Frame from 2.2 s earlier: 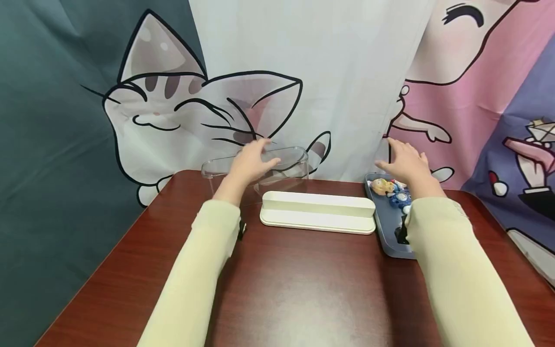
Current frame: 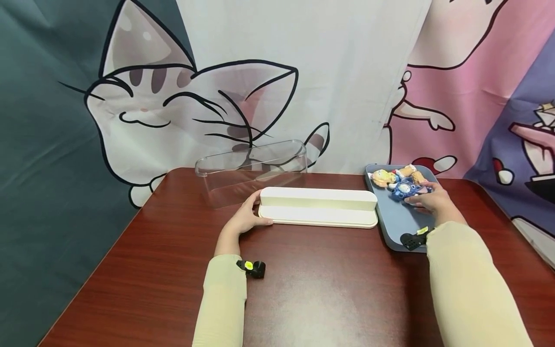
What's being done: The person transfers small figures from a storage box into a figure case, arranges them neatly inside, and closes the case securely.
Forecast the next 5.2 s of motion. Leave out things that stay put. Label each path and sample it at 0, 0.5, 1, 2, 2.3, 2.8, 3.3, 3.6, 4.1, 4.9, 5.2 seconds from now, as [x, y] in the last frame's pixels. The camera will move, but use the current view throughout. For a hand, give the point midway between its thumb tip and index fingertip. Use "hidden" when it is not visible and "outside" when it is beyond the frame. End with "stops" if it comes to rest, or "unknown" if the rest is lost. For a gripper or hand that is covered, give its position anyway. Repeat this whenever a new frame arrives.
blue Stitch figure with big ears: [401, 191] [406, 187] [403, 190] [401, 177] [398, 174] [392, 170] [384, 165] [378, 167] [369, 166] [355, 166] [350, 164]
right hand: [416, 193] [420, 189] [419, 190] [412, 181] [411, 178] [404, 173] [396, 169] [391, 170] [381, 170] [368, 168] [363, 167]

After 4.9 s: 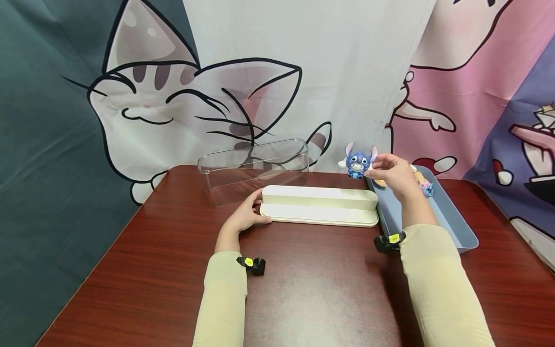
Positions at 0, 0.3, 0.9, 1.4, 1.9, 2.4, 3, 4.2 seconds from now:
blue Stitch figure with big ears: [357, 165] [352, 163] [343, 163] [335, 162] [326, 163] [320, 164] [312, 167] [292, 179]
right hand: [370, 167] [365, 166] [355, 164] [347, 164] [338, 164] [333, 165] [323, 168] [302, 181]

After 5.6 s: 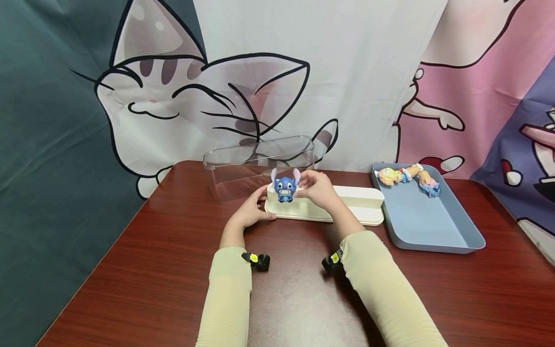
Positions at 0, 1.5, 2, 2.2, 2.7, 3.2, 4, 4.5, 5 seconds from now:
blue Stitch figure with big ears: [285, 189] [280, 199] stops
right hand: [296, 190] [291, 198] [293, 199] [295, 201] stops

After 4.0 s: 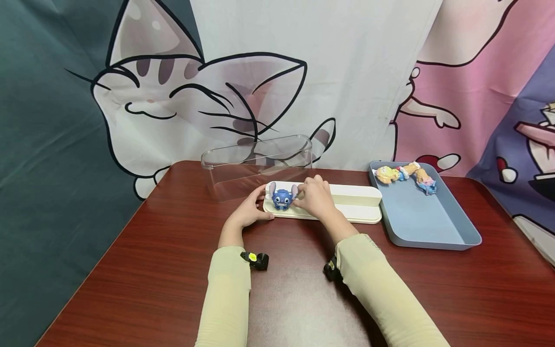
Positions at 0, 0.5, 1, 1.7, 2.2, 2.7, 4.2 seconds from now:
right hand: [294, 202] [294, 201] [295, 201] [390, 152] [430, 178] [426, 184] [429, 180]

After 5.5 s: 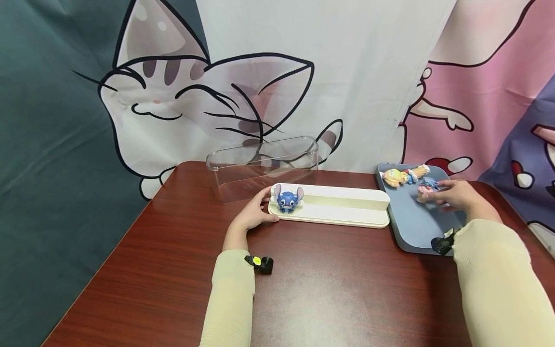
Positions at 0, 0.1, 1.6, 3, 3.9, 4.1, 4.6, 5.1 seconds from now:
Stitch ice cream cone figure: [427, 190] [426, 189] [410, 167] [387, 160] [377, 158] [374, 157] [365, 157] [354, 157]
right hand: [433, 191] [433, 191] [414, 170] [392, 165] [382, 163] [379, 163] [370, 162] [358, 161]

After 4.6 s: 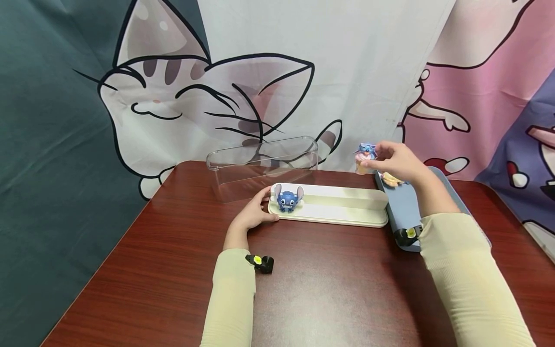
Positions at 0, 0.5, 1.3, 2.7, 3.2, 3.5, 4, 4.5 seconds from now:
Stitch ice cream cone figure: [364, 157] [354, 156] [338, 159] [327, 164] [325, 167] [325, 171] [324, 175] [324, 177]
right hand: [369, 162] [358, 161] [341, 162] [331, 167] [328, 170] [327, 174] [328, 177] [326, 181]

